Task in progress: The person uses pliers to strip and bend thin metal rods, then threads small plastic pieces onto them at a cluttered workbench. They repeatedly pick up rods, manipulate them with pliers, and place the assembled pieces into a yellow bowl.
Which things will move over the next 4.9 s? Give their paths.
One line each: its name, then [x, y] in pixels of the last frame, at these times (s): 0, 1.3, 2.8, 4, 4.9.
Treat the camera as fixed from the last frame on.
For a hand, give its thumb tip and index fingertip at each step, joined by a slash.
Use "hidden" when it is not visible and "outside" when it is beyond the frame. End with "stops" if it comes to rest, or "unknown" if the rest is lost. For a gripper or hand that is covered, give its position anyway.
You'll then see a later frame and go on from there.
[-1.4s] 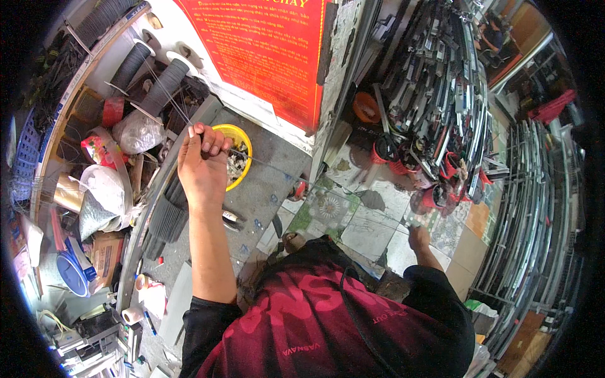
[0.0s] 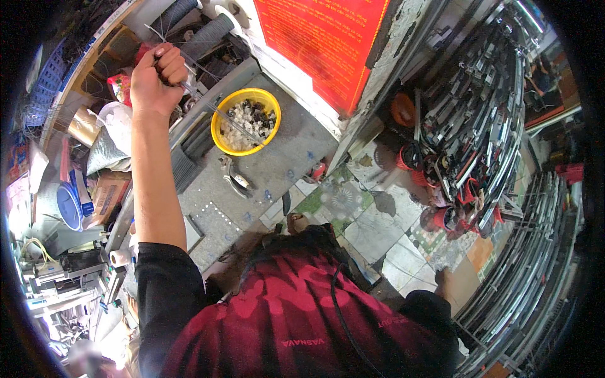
bunch of thin gray cords: [203, 99] [218, 190] [282, 189] [263, 212] [208, 176]
left hand: [163, 45]/[159, 54] [177, 141]/[178, 159] [246, 154]/[252, 165] [235, 204]/[245, 220] [207, 178]/[214, 196]
right hand: [437, 268]/[442, 269] [235, 198]/[245, 205] [325, 224]/[329, 226] [320, 225]/[326, 226] [283, 211]/[280, 189]

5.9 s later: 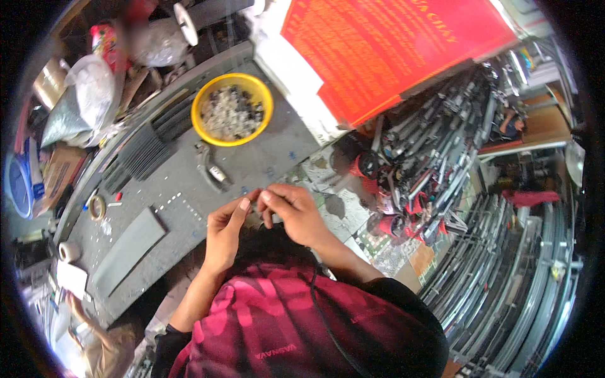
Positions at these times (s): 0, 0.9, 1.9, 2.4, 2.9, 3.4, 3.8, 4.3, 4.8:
bunch of thin gray cords: [257, 198] [254, 203] [191, 199] [188, 198] [180, 207] [186, 208] [175, 186] [158, 182] [188, 171]
left hand: [242, 202]/[253, 194] [247, 191]/[251, 191] [184, 199]/[183, 198] [176, 196]/[177, 197] [172, 205]/[174, 209] [174, 200]/[177, 203] [168, 186]/[176, 184] [157, 179]/[164, 179] [182, 169]/[188, 169]
right hand: [264, 194]/[262, 211] [263, 223]/[266, 236] [263, 123]/[268, 112] [256, 105]/[259, 108] [264, 92]/[263, 81] [262, 76]/[264, 76] [265, 70]/[270, 71] [276, 71]/[280, 71] [277, 152]/[277, 146]

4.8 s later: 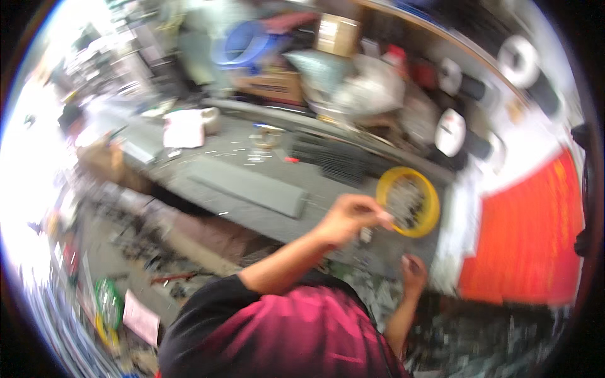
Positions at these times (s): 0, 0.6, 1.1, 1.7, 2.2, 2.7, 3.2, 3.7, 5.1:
bunch of thin gray cords: [388, 223] [383, 213] [374, 220] [380, 234] [380, 233] [402, 235] [409, 231] [410, 228] [426, 222]
thin flat black blade: [410, 263] [411, 264] [412, 268] [399, 244] [401, 243] [402, 222] [414, 220] [421, 214] [461, 248]
left hand: [388, 218]/[387, 221] [388, 215]/[387, 220] [373, 215]/[372, 218] [382, 237]/[376, 236] [382, 239]/[377, 237] [401, 248]/[398, 244] [407, 241]/[405, 235] [405, 232]/[404, 225] [425, 227]/[425, 224]
right hand: [407, 262]/[409, 259] [410, 262]/[411, 260] [413, 276]/[418, 278] [405, 258]/[412, 260] [409, 260]/[415, 261] [409, 251]/[419, 253] [421, 245]/[427, 246] [424, 241]/[429, 243] [461, 261]/[458, 265]

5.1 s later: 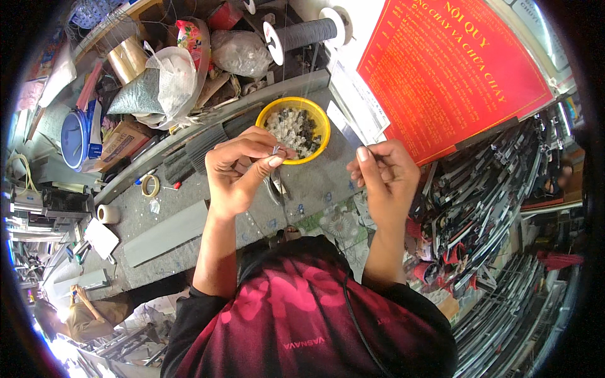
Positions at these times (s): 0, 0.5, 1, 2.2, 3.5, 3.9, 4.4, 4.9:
bunch of thin gray cords: [277, 154] [273, 150] [276, 149] [266, 156] [303, 162] [293, 158] stops
thin flat black blade: [354, 139] [347, 159] hidden [346, 164] stops
left hand: [281, 159]/[277, 158] [277, 159]/[273, 156] [280, 158]/[277, 156] [268, 162]/[265, 162] [295, 170]/[293, 168] [286, 163]/[283, 163] [285, 161]/[286, 156] [284, 157]/[286, 153]
right hand: [361, 152]/[363, 158] [348, 164]/[350, 168] [332, 161]/[336, 154] [290, 163]/[281, 133] [314, 158]/[314, 156] [302, 165]/[309, 163] [300, 170]/[307, 166] [301, 170]/[311, 169]

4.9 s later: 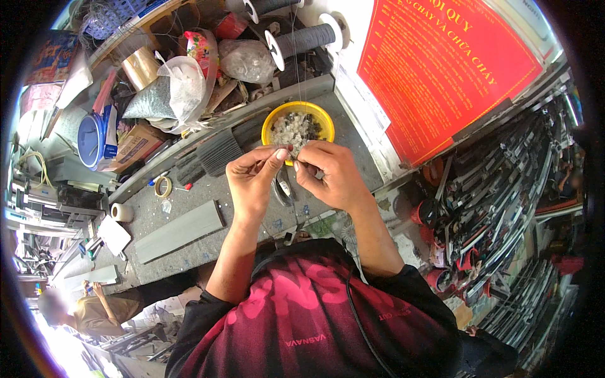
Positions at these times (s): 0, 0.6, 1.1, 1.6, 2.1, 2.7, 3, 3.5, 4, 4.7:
bunch of thin gray cords: [289, 158] [279, 148] [276, 144] [275, 129] [265, 121] [258, 128] [262, 135] [256, 147] [282, 203] [151, 225]
left hand: [281, 154]/[283, 150] [264, 146]/[268, 140] [265, 138]/[268, 133] [269, 131]/[276, 124] [264, 124]/[266, 112] [244, 129]/[263, 122] [259, 133]/[266, 127] [238, 142]/[252, 142] [271, 197]/[278, 205] [107, 216]/[117, 218]
right hand: [297, 165]/[306, 165] [294, 162]/[294, 156] [295, 159]/[296, 153] [294, 143]/[295, 124] [276, 142]/[278, 119] [268, 139]/[268, 134] [269, 145]/[267, 139] [271, 156]/[274, 154] [296, 218]/[293, 208] [183, 235]/[188, 230]

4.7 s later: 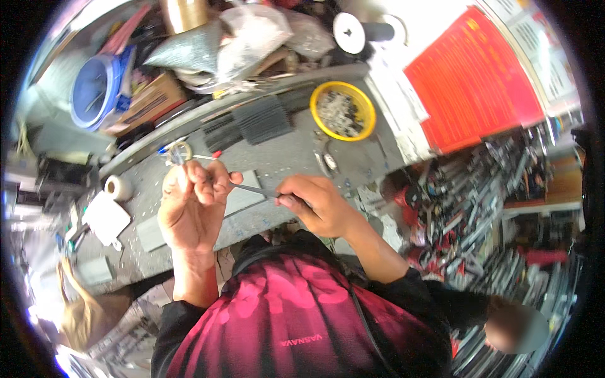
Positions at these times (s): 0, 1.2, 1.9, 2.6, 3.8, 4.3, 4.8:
bunch of thin gray cords: [253, 190] [255, 206] [214, 242] [219, 272] [208, 315] [178, 304] [247, 279]
left hand: [179, 179]/[203, 181] [130, 239]/[140, 235] [107, 295]/[111, 286] [88, 331]/[85, 319] unknown
right hand: [284, 202]/[288, 197] [322, 193]/[324, 188] [322, 187]/[327, 186] [341, 185]/[347, 180] [379, 168]/[391, 172] [359, 203]/[363, 204] [377, 183]/[388, 191]

